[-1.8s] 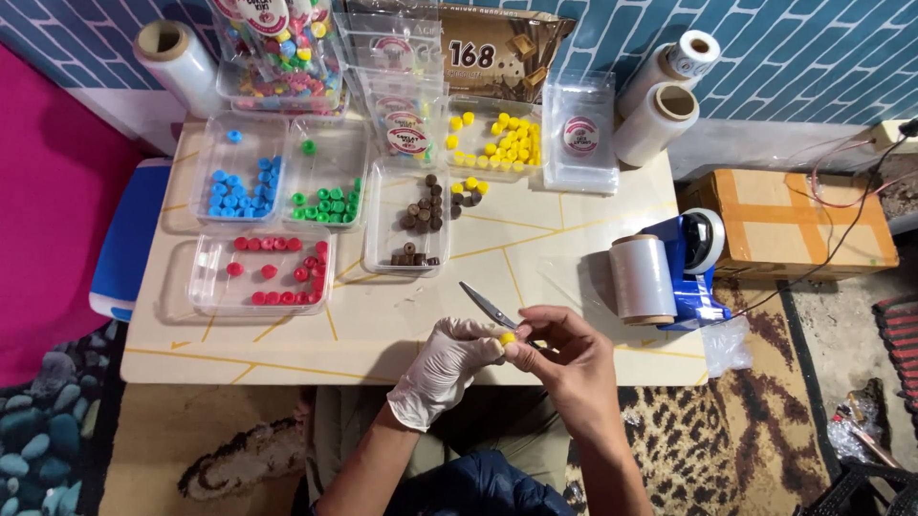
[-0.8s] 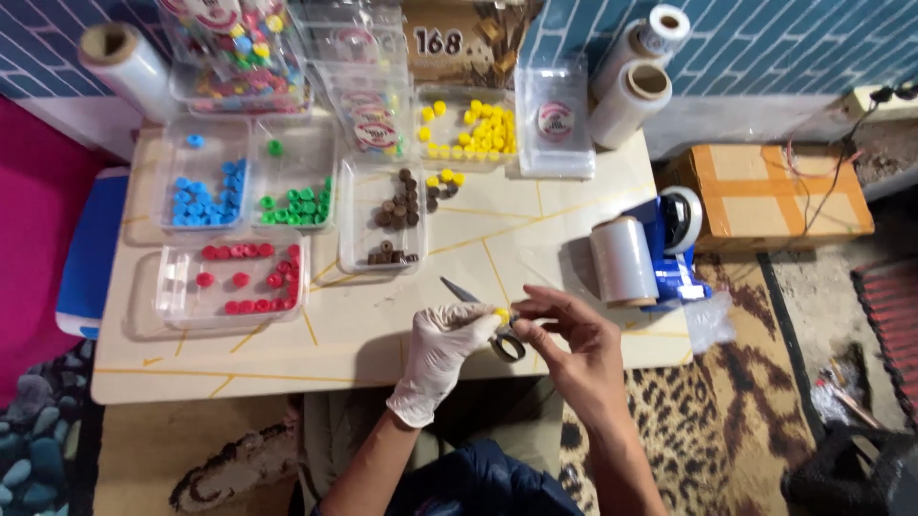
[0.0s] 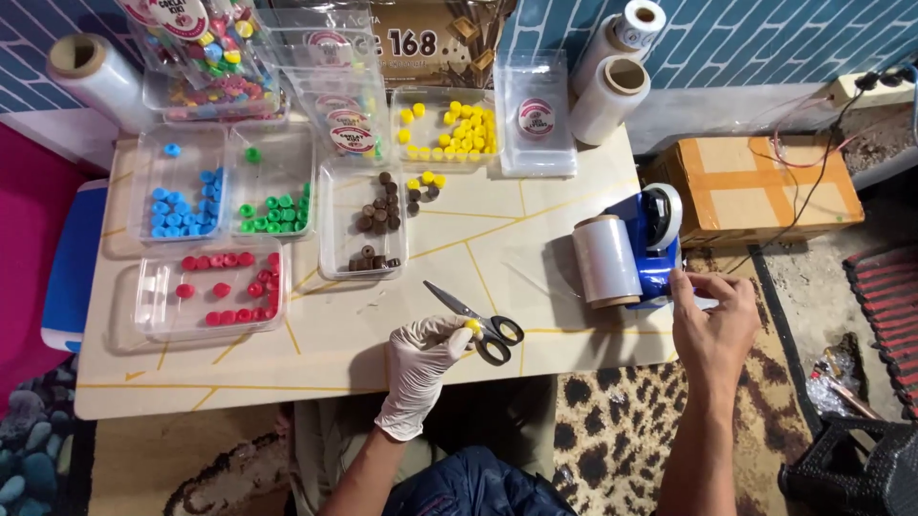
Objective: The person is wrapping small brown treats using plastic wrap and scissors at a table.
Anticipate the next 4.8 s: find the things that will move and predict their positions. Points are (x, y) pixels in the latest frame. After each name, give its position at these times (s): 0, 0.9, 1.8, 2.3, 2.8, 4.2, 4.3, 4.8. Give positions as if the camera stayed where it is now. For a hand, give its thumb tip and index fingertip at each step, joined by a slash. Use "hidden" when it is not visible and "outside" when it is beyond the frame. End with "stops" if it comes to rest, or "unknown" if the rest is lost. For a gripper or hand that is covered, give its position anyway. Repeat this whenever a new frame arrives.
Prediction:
left hand: (470, 332)/(472, 323) (468, 323)/(473, 322) (459, 323)/(459, 313) (458, 318)/(458, 309) (466, 319)/(466, 311) stops
right hand: (676, 270)/(679, 285) (688, 286)/(684, 282) (681, 300)/(713, 289) (673, 305)/(697, 306) (601, 326)/(619, 300) (459, 322)/(477, 296) stops

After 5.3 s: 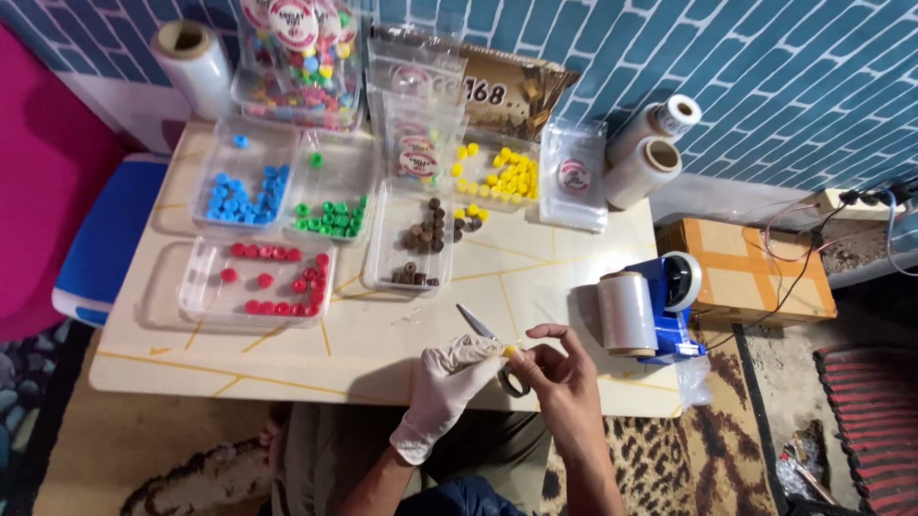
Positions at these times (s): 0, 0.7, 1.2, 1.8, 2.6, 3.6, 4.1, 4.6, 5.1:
small treat with yellow cap: (509, 351) (500, 351) (491, 340) (517, 362) (522, 346) (510, 353) (502, 354) (507, 362) (511, 356)
left hand: (505, 357)/(516, 366) (505, 361)/(503, 349) (487, 337)/(494, 349) (512, 360)/(517, 360) (518, 348)/(519, 336) (500, 357)/(503, 343) (491, 357)/(496, 347) (496, 368)/(502, 354) (518, 367)/(521, 356)
right hand: (512, 352)/(527, 337) (504, 354)/(516, 341) (494, 367)/(512, 322) (515, 374)/(517, 348) (530, 348)/(525, 338) (515, 356)/(520, 356) (510, 362)/(511, 357) (506, 371)/(515, 360) (512, 366)/(515, 353)

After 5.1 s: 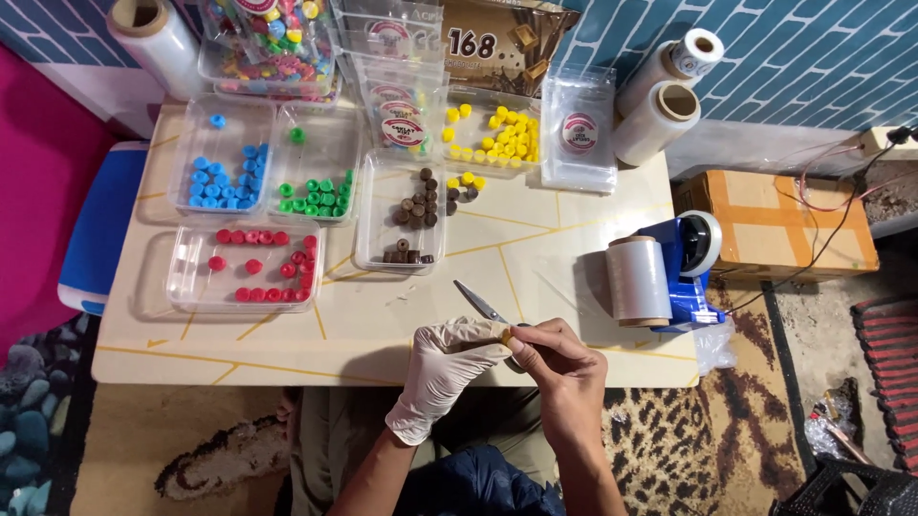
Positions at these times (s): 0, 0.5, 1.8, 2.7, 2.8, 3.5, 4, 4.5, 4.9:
small treat with yellow cap: (506, 335) (523, 325) (507, 324) (511, 324) (512, 325) (510, 326) (505, 319) stops
left hand: (513, 347)/(517, 335) (536, 336)/(524, 325) (506, 333)/(501, 317) (510, 333)/(504, 316) (512, 334)/(504, 317) (510, 336)/(504, 319) (503, 327)/(500, 316) stops
right hand: (507, 346)/(511, 332) (526, 334)/(530, 317) (706, 302)/(716, 300) (711, 315)/(716, 307) (710, 318)/(715, 306) (705, 326)/(738, 316) (706, 338)/(732, 336) (518, 327)/(540, 327) (516, 323)/(540, 327)

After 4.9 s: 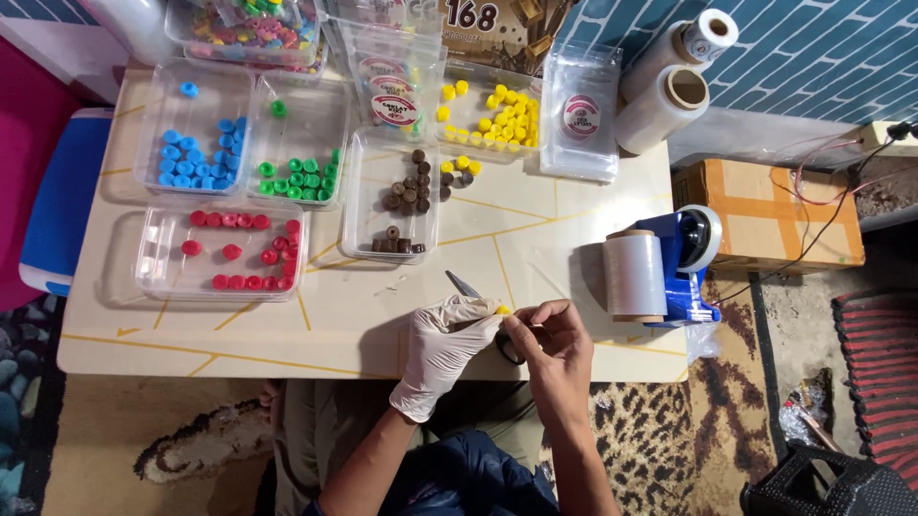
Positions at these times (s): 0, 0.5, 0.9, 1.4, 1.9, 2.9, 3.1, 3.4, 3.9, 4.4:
small treat with yellow cap: (502, 311) (503, 313) (505, 318) (494, 318) (491, 323) (509, 342) (511, 344) (517, 353) stops
left hand: (499, 320)/(498, 305) (500, 324)/(501, 311) (508, 333)/(506, 313) (495, 330)/(483, 320) (483, 321)/(488, 305) (502, 334)/(514, 300) (509, 338)/(523, 300) (509, 350)/(532, 308) (512, 346)/(529, 309) (511, 344)/(520, 298)
right hand: (510, 320)/(535, 325) (512, 316)/(529, 321) (508, 317)/(530, 324) (494, 321)/(506, 317) (497, 329)/(504, 321) (509, 349)/(514, 327) (510, 356)/(519, 338) (515, 359)/(516, 347) (511, 364)/(516, 347) (523, 347)/(517, 343)

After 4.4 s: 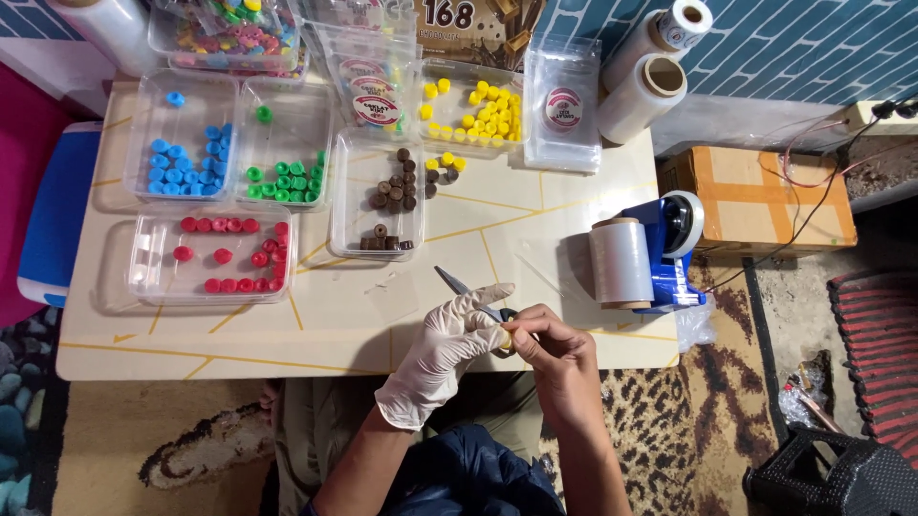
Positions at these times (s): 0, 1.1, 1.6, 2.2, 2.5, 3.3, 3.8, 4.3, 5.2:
small treat with yellow cap: (506, 340) (505, 332) (471, 307) (470, 301) (469, 298) (462, 292) (461, 290) (473, 300) (474, 304)
left hand: (499, 331)/(508, 287) (501, 337)/(508, 306) (476, 314)/(472, 297) (474, 312)/(470, 292) (467, 310)/(467, 293) (462, 301)/(458, 284) (461, 297)/(455, 283) (470, 308)/(470, 289) (485, 303)/(476, 291)
right hand: (512, 335)/(506, 331) (505, 340)/(509, 334) (720, 288)/(719, 292) (690, 284)/(698, 284) (697, 282)/(701, 285) (692, 301)/(698, 290) (689, 302)/(722, 308) (525, 328)/(540, 293) (480, 316)/(506, 304)

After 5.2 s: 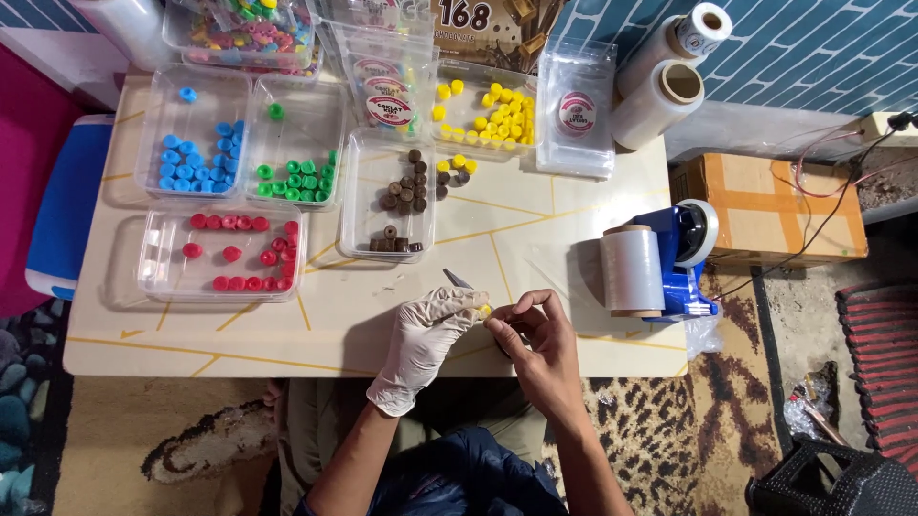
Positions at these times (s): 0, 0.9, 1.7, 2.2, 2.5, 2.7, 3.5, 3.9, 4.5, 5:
small treat with yellow cap: (483, 310) (488, 312) (488, 313) (483, 317) (480, 311) (475, 316) (471, 330) (475, 324) (476, 332) (476, 332)
left hand: (495, 309)/(486, 296) (492, 314)/(485, 298) (490, 314)/(483, 303) (482, 321)/(484, 302) (477, 318)/(480, 293) (473, 317)/(476, 272) (473, 320)/(484, 280) (476, 318)/(479, 281) (478, 330)/(488, 291) (478, 336)/(489, 301)
right hand: (489, 322)/(515, 311) (490, 321)/(518, 321) (483, 328)/(506, 326) (487, 328)/(494, 315) (482, 333)/(483, 311) (478, 334)/(476, 309) (470, 339)/(477, 335) (478, 333)/(478, 331) (471, 341)/(475, 330) (474, 347)/(480, 341)

